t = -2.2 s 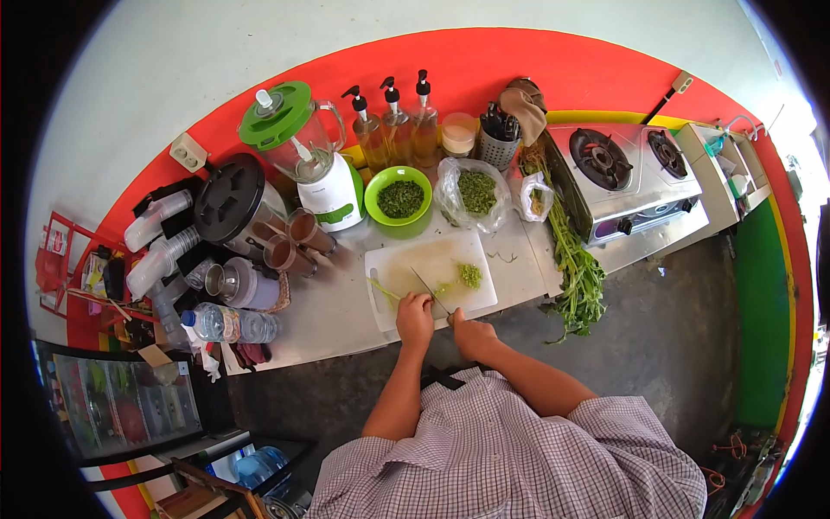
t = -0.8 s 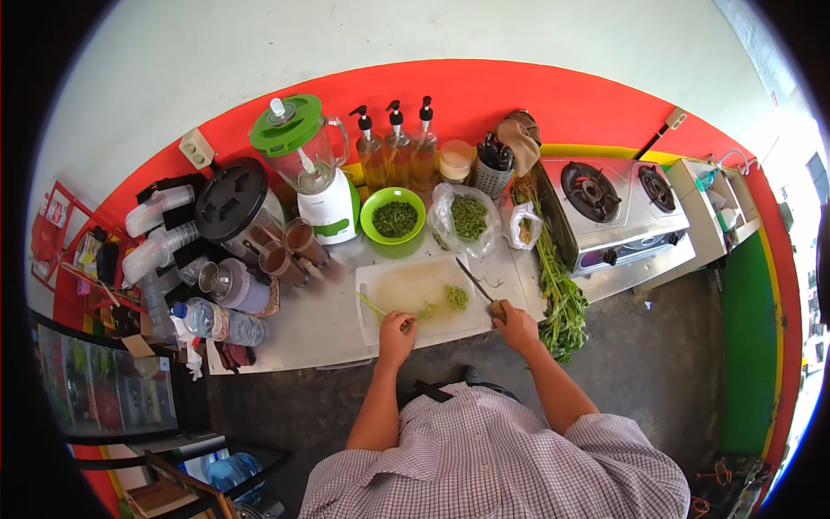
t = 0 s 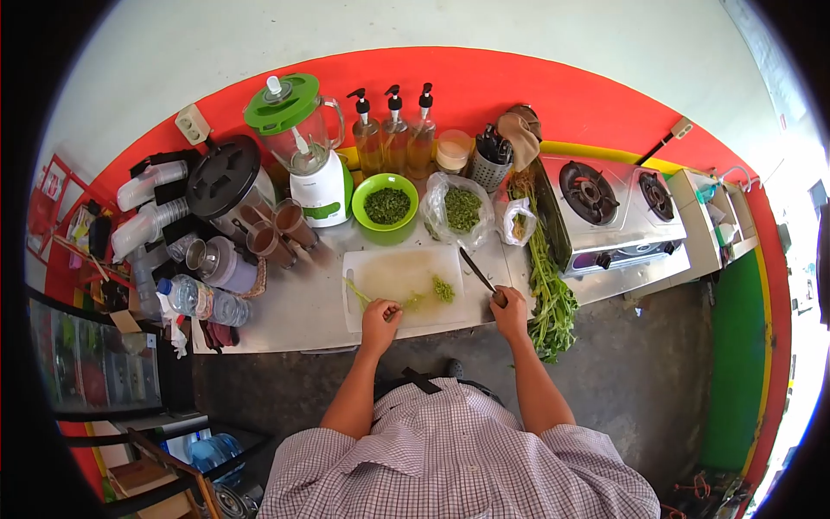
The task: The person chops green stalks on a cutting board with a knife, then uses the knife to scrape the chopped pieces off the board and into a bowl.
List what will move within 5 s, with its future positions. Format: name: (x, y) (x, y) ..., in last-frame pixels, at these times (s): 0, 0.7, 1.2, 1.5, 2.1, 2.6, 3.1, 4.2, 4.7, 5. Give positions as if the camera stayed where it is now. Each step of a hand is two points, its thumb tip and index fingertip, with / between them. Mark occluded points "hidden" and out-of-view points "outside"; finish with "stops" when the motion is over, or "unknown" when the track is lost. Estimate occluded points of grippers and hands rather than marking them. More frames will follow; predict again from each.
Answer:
kitchen knife: (481, 275) (459, 270) (408, 281) (420, 290) (418, 309) (423, 305) (426, 309) (429, 311) (421, 316) (420, 313)
chopped green stalk pieces: (414, 300) (414, 300) (414, 300) (414, 300) (419, 298) (433, 290) (440, 290) stops
left hand: (400, 312)/(397, 308) (399, 314)/(396, 309) (399, 315)/(396, 305) (404, 310)/(398, 295) (373, 302)/(372, 303) (391, 302)/(387, 299) (399, 308)/(396, 304) (406, 309)/(408, 297) (408, 308)/(411, 307) (407, 307)/(411, 307)
right hand: (493, 300)/(498, 291) (474, 299)/(477, 286) (422, 317)/(418, 304) (428, 325)/(431, 322) (431, 339)/(439, 337) (435, 334)/(444, 335) (435, 341)/(447, 341) (437, 342)/(449, 341) (427, 349)/(443, 346) (426, 345)/(442, 338)

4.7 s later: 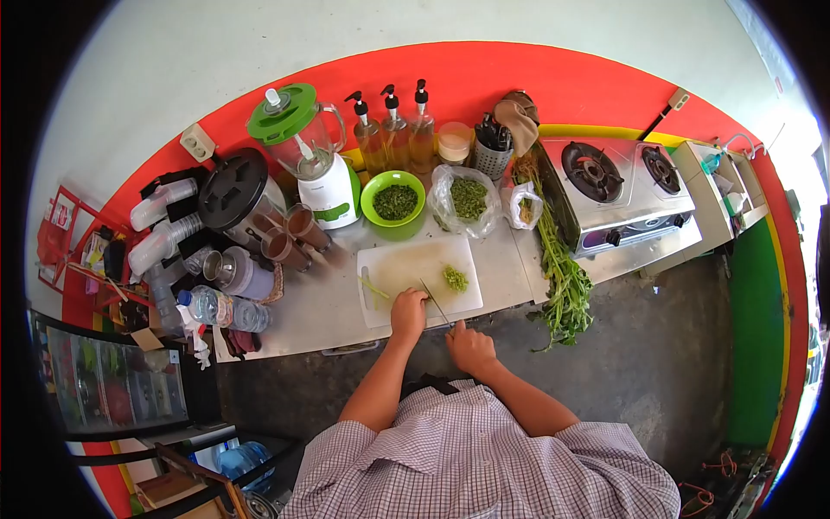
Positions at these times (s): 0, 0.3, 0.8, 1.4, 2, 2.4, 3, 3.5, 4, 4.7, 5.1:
kitchen knife: (437, 306) (436, 303) (435, 305) (432, 299) (428, 294) (427, 293) (426, 293) stops
right hand: (445, 338)/(461, 333) (443, 334)/(459, 326) (442, 338)/(457, 329) (451, 333)/(457, 316) (445, 333)/(453, 318) (446, 328)/(452, 315) stops

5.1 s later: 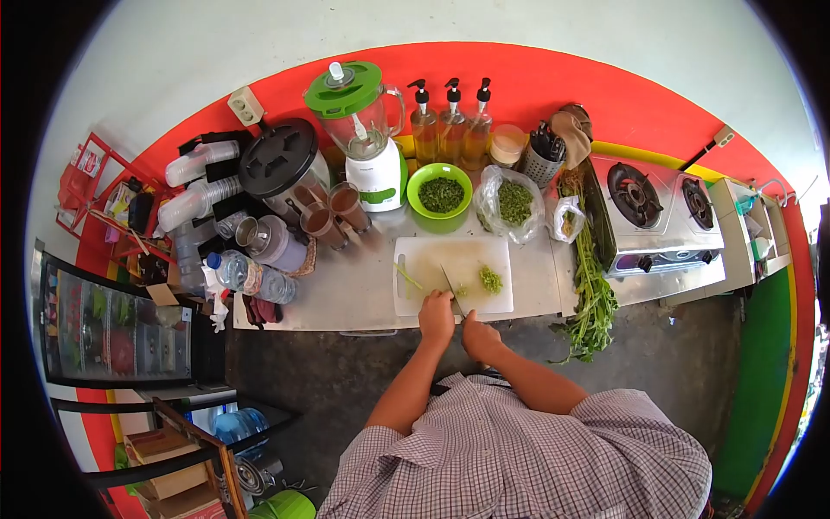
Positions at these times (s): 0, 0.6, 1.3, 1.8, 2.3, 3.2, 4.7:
kitchen knife: (455, 295) (454, 296) (450, 293) (449, 295) (448, 294) (444, 295) (476, 298)
left hand: (447, 304)/(451, 299) (447, 304)/(450, 301) (445, 302)/(446, 299) (445, 303)/(446, 298) (444, 304)/(443, 301) (442, 303)/(440, 299) (424, 307)/(423, 301)
right hand: (467, 337)/(477, 315) (466, 336)/(475, 321) (467, 332)/(473, 321) (464, 335)/(471, 320) (466, 329)/(471, 321) (464, 334)/(468, 321) (483, 341)/(495, 325)

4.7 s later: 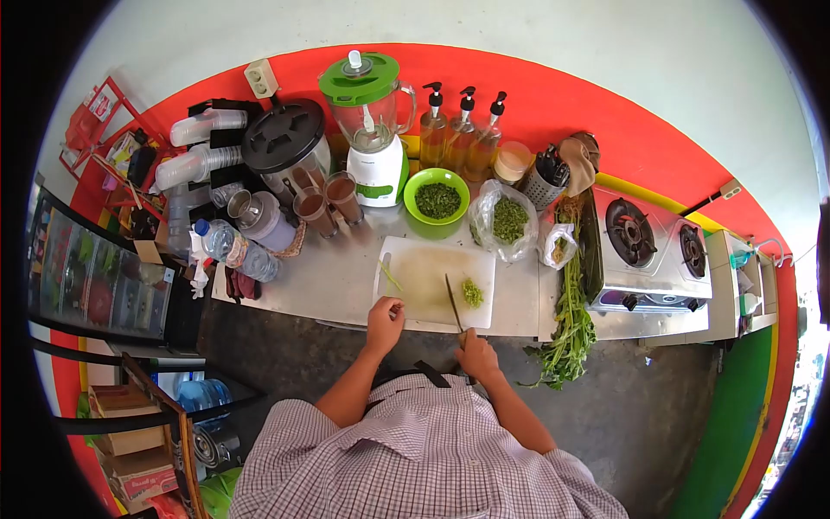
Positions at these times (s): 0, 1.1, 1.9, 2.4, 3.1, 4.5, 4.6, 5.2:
kitchen knife: (455, 309) (475, 315) (449, 308) (459, 311) (454, 308) (450, 299) stops
pale green stalk: (392, 279) (428, 297) (414, 294) (432, 298) stops
left hand: (402, 309)/(402, 303) (428, 301)/(426, 296) (407, 296)/(410, 290) (423, 301)/(426, 296) (416, 309)/(438, 300) (419, 307)/(435, 299) stops
right hand: (455, 353)/(469, 339) (477, 356)/(488, 343) (452, 349)/(463, 339) (454, 343)/(469, 344) (446, 342)/(465, 341) (444, 335)/(462, 335) stops

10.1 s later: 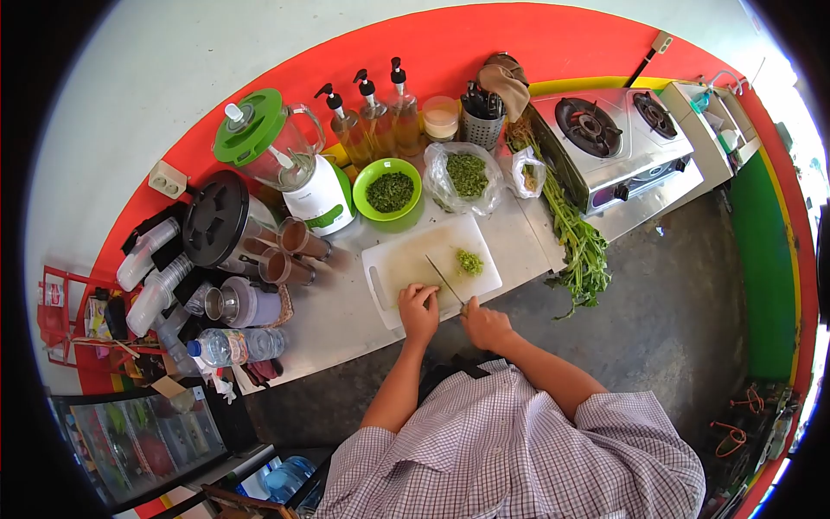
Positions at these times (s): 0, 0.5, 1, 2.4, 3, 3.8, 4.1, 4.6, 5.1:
right hand: (462, 320)/(477, 307) (461, 318)/(476, 305) (462, 324)/(477, 311) (457, 326)/(472, 306) (459, 325)/(471, 307) (470, 330)/(472, 312) (468, 331)/(470, 310) (471, 326)/(471, 311) (489, 319)/(492, 299)

